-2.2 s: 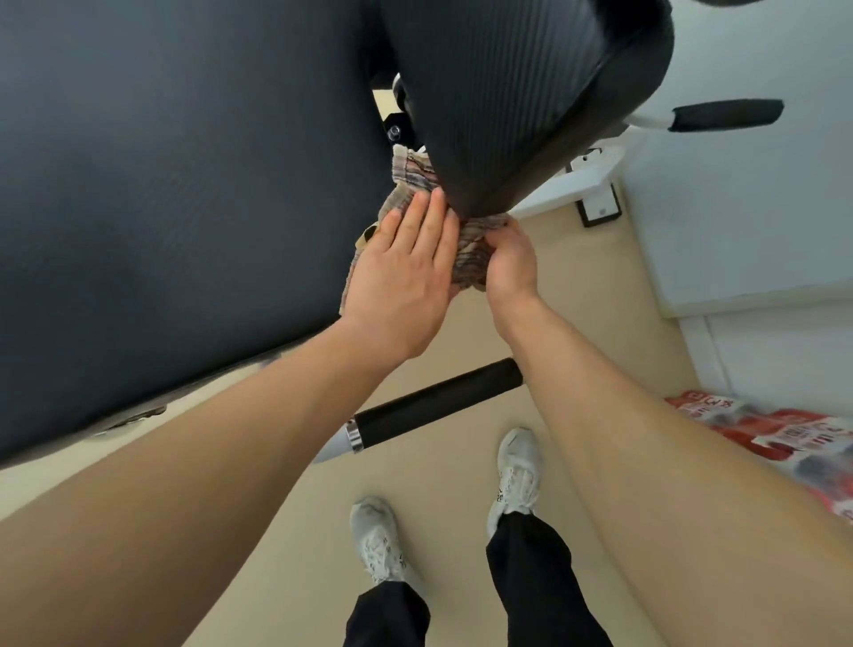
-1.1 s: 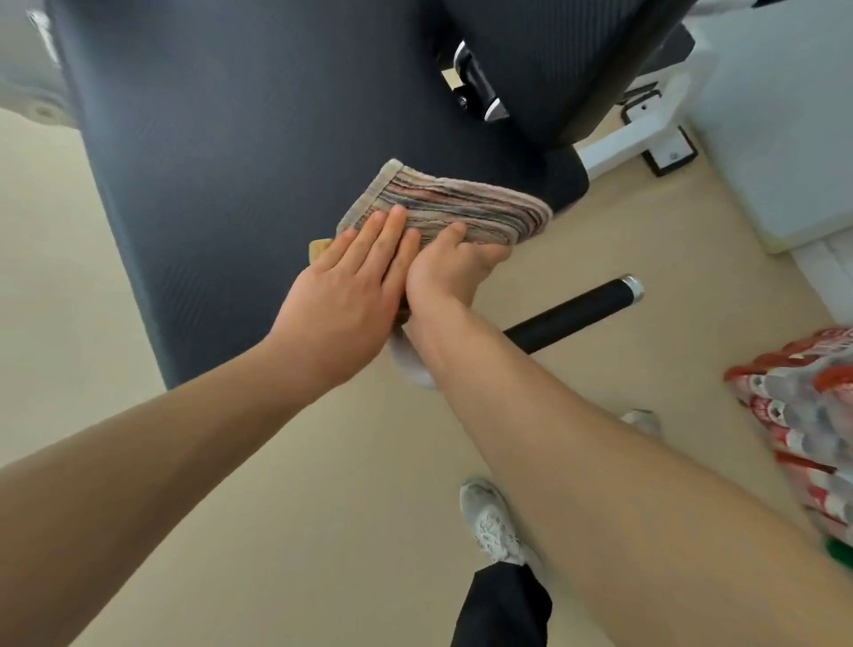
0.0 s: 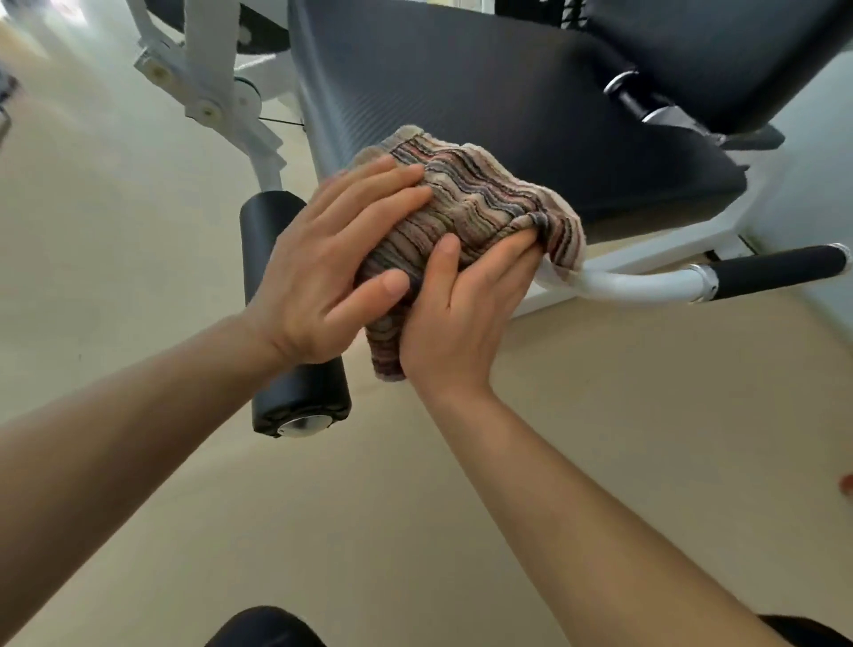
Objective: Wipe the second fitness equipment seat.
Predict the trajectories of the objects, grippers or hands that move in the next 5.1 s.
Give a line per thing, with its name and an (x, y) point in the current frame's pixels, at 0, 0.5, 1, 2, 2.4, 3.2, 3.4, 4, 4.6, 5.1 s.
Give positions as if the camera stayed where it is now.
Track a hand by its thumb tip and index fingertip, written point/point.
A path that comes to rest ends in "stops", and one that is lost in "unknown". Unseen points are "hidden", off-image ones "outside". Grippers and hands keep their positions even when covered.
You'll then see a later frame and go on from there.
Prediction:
striped cloth rag: (453, 213) (391, 242) (431, 230) (383, 238) (357, 211) (330, 45) (322, 23) (368, 226) (375, 160) (332, 45)
left hand: (411, 261)/(423, 195) (340, 265)/(366, 203) (370, 225)/(416, 186) (403, 292)/(351, 231) (327, 203)/(307, 171) (293, 41)/(308, 40) (282, 25)/(295, 25) (322, 226)/(328, 222) (310, 136)/(313, 137) (289, 29)/(307, 46)
right hand: (449, 236)/(529, 223) (373, 266)/(464, 252) (425, 226)/(499, 200) (386, 264)/(428, 183) (329, 193)/(326, 150) (313, 25)/(329, 39) (300, 6)/(314, 13) (317, 195)/(329, 107) (315, 117)/(334, 57) (295, 14)/(319, 16)

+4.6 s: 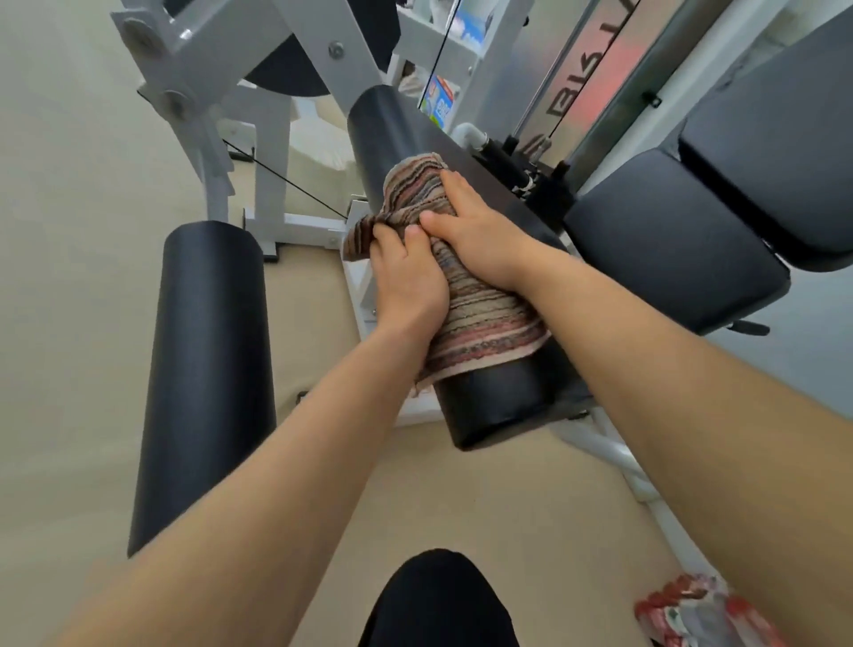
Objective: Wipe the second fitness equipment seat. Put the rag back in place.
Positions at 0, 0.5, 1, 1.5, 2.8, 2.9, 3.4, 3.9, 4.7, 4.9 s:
striped cloth rag: (450, 273) (390, 142) (450, 300) outside hidden hidden hidden hidden outside outside
left hand: (404, 228)/(381, 221) (364, 110)/(361, 127) (422, 264)/(393, 267) outside unknown
right hand: (424, 217)/(446, 174) (379, 104)/(387, 113) (443, 250)/(448, 202) outside/(582, 477) unknown

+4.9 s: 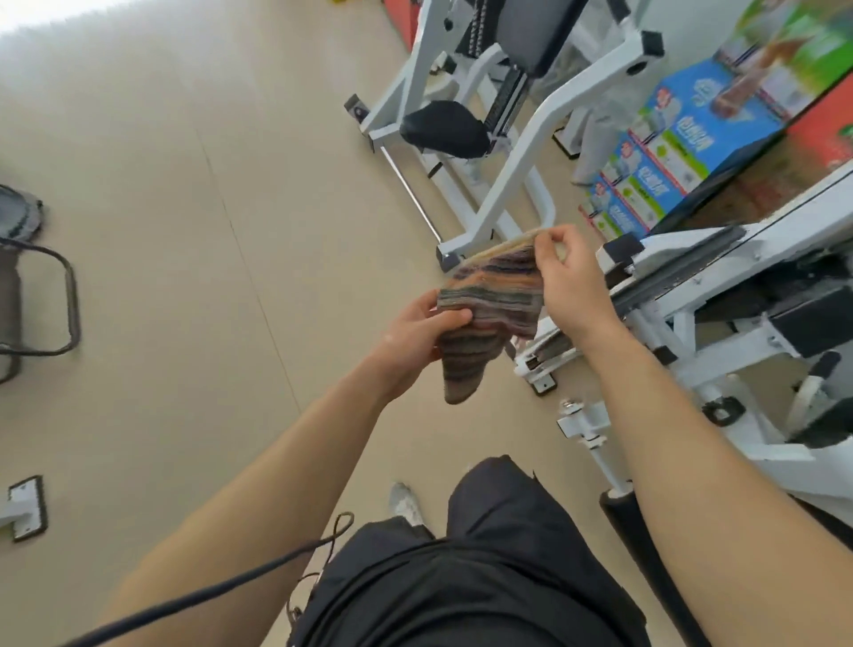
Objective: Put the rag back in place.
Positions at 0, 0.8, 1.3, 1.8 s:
striped cloth rag: (489, 304) (497, 139) (525, 105) (567, 140)
left hand: (471, 317)/(471, 301) (486, 121)/(481, 95) (517, 94)/(515, 96) (560, 123)/(569, 126)
right hand: (541, 231)/(530, 244) (523, 138)/(530, 115) (540, 101)/(542, 112) (576, 144)/(582, 152)

